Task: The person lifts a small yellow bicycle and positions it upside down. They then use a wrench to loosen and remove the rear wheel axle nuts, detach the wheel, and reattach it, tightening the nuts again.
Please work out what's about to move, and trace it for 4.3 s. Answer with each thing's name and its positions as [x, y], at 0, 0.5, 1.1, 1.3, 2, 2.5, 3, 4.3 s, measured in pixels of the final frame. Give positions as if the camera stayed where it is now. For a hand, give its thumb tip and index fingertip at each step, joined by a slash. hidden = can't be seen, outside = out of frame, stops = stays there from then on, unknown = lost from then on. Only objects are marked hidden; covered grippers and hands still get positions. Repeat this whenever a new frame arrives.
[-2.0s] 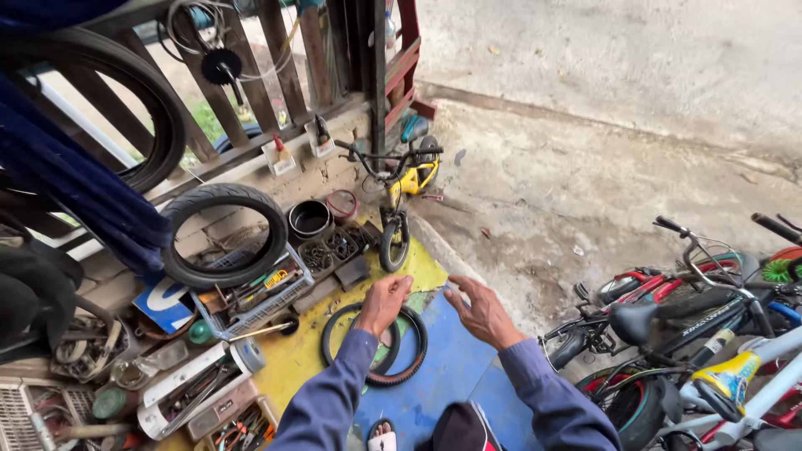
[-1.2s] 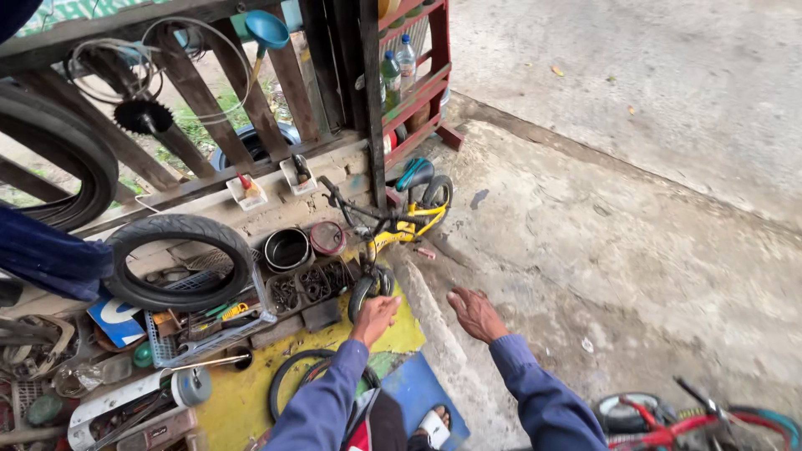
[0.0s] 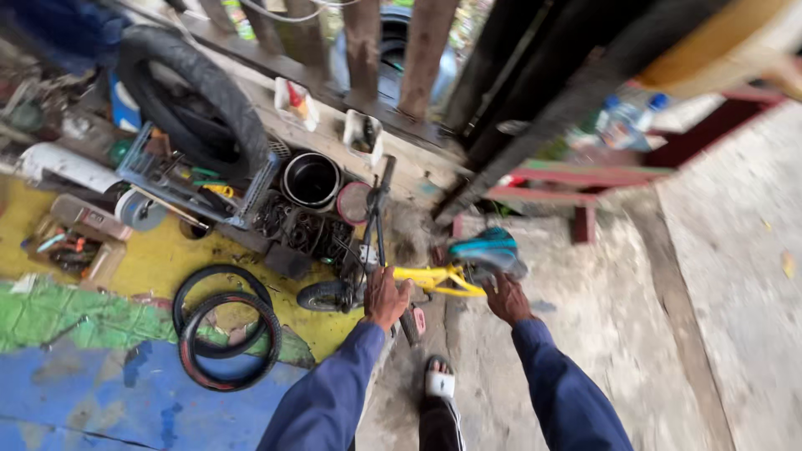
small yellow bicycle: [424, 276] [420, 282] [404, 316] [375, 325] [280, 362] [80, 380] outside outside
left hand: [417, 271]/[396, 253] [396, 277]/[384, 259] [379, 341]/[348, 323] [329, 354]/[311, 343] [135, 435]/[121, 431] outside outside outside
right hand: [474, 274]/[484, 258] [465, 256]/[477, 232] [461, 293]/[475, 303] [425, 309]/[430, 313] [313, 349]/[314, 323] [59, 362]/[88, 341] outside outside

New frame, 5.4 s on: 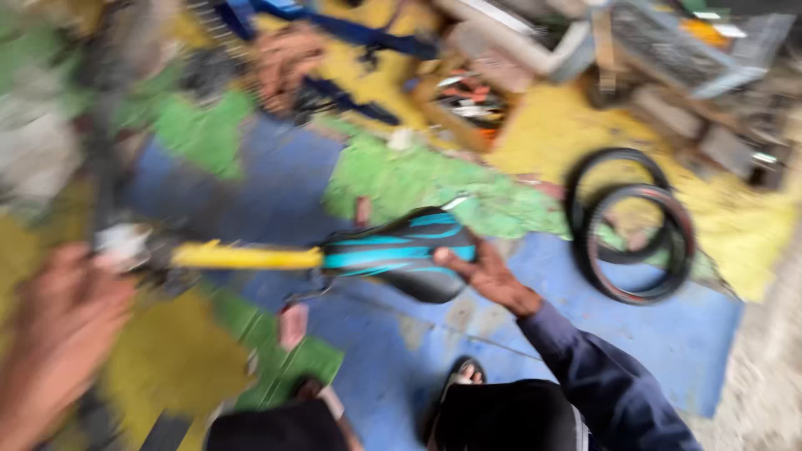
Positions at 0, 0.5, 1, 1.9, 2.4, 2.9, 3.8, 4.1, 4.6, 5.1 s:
small yellow bicycle: [269, 258] [305, 262] [271, 276] [268, 272] [290, 294] [277, 328] [269, 342] [278, 338] [298, 339] [298, 343]
black tire with red stripe: [638, 243] [638, 243] [641, 246] [636, 215] hidden hidden hidden hidden [572, 241] [572, 241]
bicycle rear wheel with black tire: hidden [470, 265] [456, 266] [465, 267] [434, 285] [383, 314] [395, 310] [391, 297] [411, 292] [412, 292]
bicycle chain: hidden hidden hidden hidden hidden [360, 298] [333, 292] [341, 278] [356, 266] [356, 268]
left hand: [106, 264]/[116, 266] [295, 289]/[296, 289] [312, 310]/[310, 309] [260, 337]/[252, 332] [85, 328]/[52, 324] [89, 359]/[64, 379] outside outside outside outside/[219, 444]
right hand: [437, 257]/[442, 225] [562, 253]/[598, 247] [590, 262]/[615, 253] [561, 207]/[591, 186] [438, 304]/[421, 245] [402, 374]/[369, 321] [382, 410]/[373, 359] [385, 417]/[364, 378] [396, 424]/[368, 401] [399, 434]/[378, 400]

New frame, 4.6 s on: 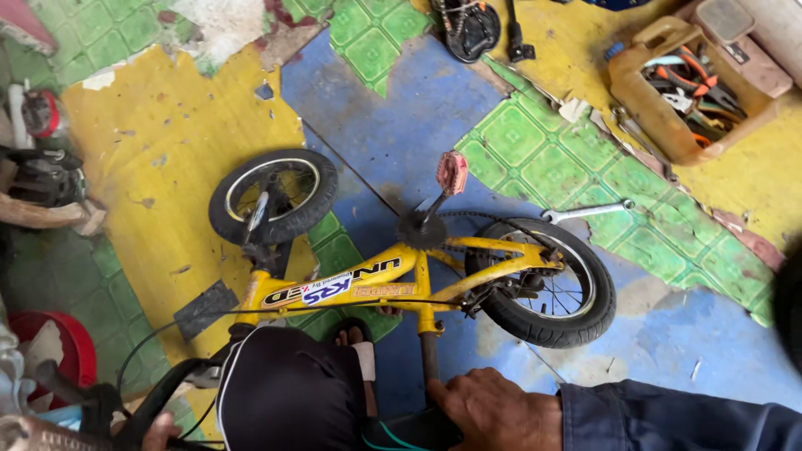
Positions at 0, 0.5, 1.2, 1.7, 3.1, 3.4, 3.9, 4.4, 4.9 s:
small yellow bicycle: [382, 273] [381, 275] [387, 275] [390, 279] [383, 230] [388, 150] [403, 158] [413, 162] [410, 179]
bicycle rear wheel with black tire: [539, 281] [542, 280] [542, 282] [542, 284] [642, 255] [697, 223] [649, 221] [636, 242] [613, 248]
bicycle chain: [482, 220] [484, 222] [488, 218] [490, 216] hidden hidden [464, 186] [472, 211] [481, 239]
left hand: [128, 375]/[126, 376] [262, 342]/[262, 318] [305, 193]/[264, 188] [289, 202]/[262, 192] [197, 76]/[117, 14] outside [193, 25]/[112, 3] [270, 96]/outside [200, 67]/outside
right hand: [453, 433]/[430, 385] [456, 447]/[442, 391] [534, 266]/[522, 276] [538, 252]/[543, 251] [579, 253]/[592, 224] [590, 247]/[592, 224] [558, 241]/[569, 222] [570, 278]/[587, 244] [642, 257]/[690, 216]

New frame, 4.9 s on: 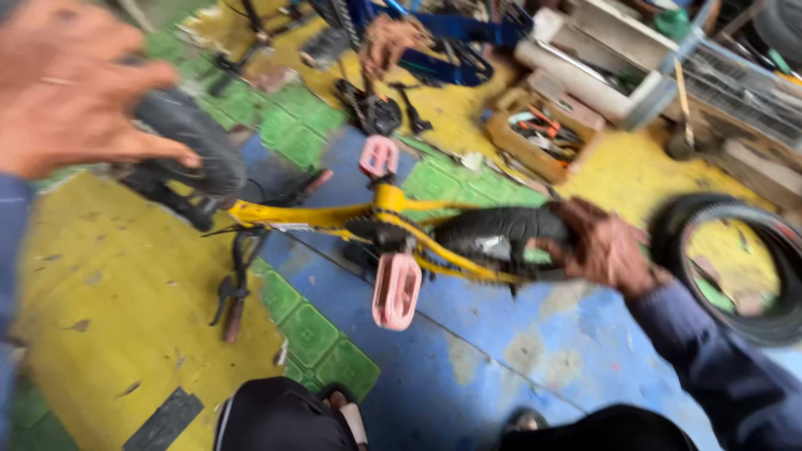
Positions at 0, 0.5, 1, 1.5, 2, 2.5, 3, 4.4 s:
bicycle rear wheel with black tire: [516, 243] [508, 269] stops
bicycle chain: [420, 244] [422, 260] [483, 272] [410, 267] [412, 266] [412, 268] [408, 267] [417, 276]
left hand: [175, 164]/[156, 90] [211, 163]/[199, 91] [462, 335]/[465, 285] [456, 321]/[462, 297] [459, 320]/[456, 307] [460, 318]/[462, 298] [459, 334]/[485, 292] [482, 316]/[476, 314]
right hand: [536, 243]/[555, 207] [548, 293]/[566, 253] [546, 289]/[564, 251] [544, 294]/[562, 256] [543, 295]/[561, 257] [543, 296]/[562, 257] [542, 298]/[561, 259] [535, 301]/[549, 256]

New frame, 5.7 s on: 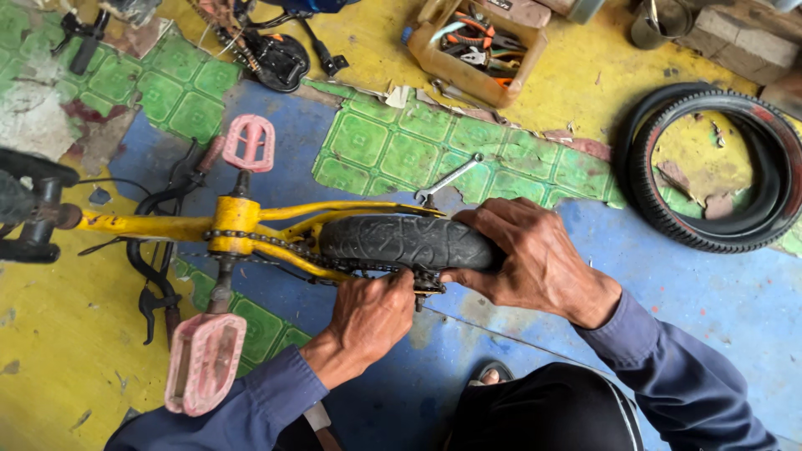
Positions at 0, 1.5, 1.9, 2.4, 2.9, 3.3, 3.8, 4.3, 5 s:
small yellow bicycle: [213, 229] [212, 231] [211, 230] [214, 230] [206, 230] [245, 233] [244, 225] [241, 227] [231, 230]
bicycle chain: [320, 259] [318, 251] [319, 250] [327, 253] [314, 260] [349, 257] [361, 253] [358, 266] [356, 260]
left hand: [403, 289]/[402, 285] [362, 310]/[367, 271] [366, 311]/[368, 271] [371, 314]/[376, 274] [393, 356]/[407, 306] [234, 233]/[233, 205] [235, 225]/[237, 227] [244, 218]/[249, 228] [268, 221]/[271, 222]
right hand: [449, 281]/[455, 221] [466, 271]/[478, 216] [456, 271]/[468, 214] [425, 271]/[430, 213] [464, 269]/[476, 212] [466, 305]/[452, 266] [464, 287]/[461, 265] [463, 330]/[464, 320] [449, 277]/[461, 277]

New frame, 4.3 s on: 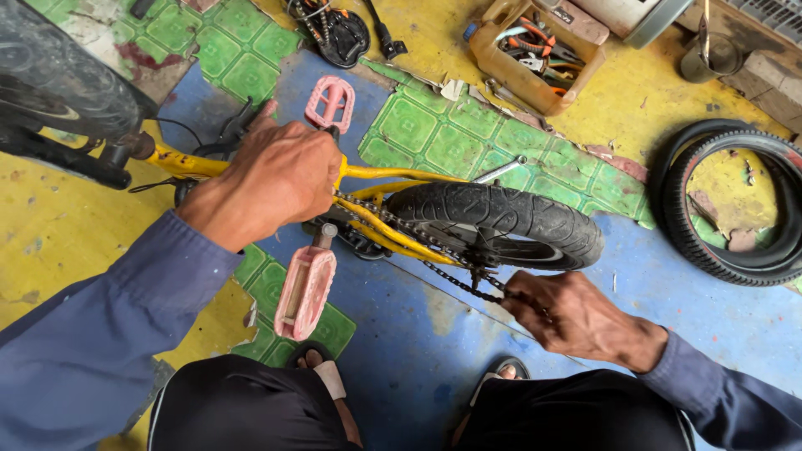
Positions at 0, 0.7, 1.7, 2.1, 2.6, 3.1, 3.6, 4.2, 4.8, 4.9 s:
small yellow bicycle: [313, 182] [308, 182] [308, 182] [308, 182] [308, 182] [308, 182] [308, 182] [308, 182] [321, 163] [323, 151]
bicycle rear wheel with black tire: [493, 228] [493, 228] [493, 228] [493, 228] [493, 228] [493, 228] [493, 228] [493, 228] [473, 223] [475, 222]
bicycle chain: [414, 238] [412, 232] [360, 220] [374, 227] [387, 234] [390, 233] [353, 250] [346, 226] stops
left hand: [323, 172]/[324, 183] [337, 181]/[338, 183] [267, 165]/[277, 166] [278, 174]/[287, 172] [287, 177]/[294, 176] [284, 189]/[290, 185] [229, 178]/[247, 173] [269, 185]/[270, 182] [359, 169]/[352, 146] [375, 169]/[369, 144]
right hand: [512, 311]/[514, 302] [510, 257]/[524, 258] [450, 288]/[452, 276] [492, 285]/[494, 279] [501, 299]/[505, 294] [515, 300]/[526, 293] [437, 354]/[448, 344] [430, 320]/[431, 310] [498, 253]/[503, 204] [498, 254]/[499, 202]

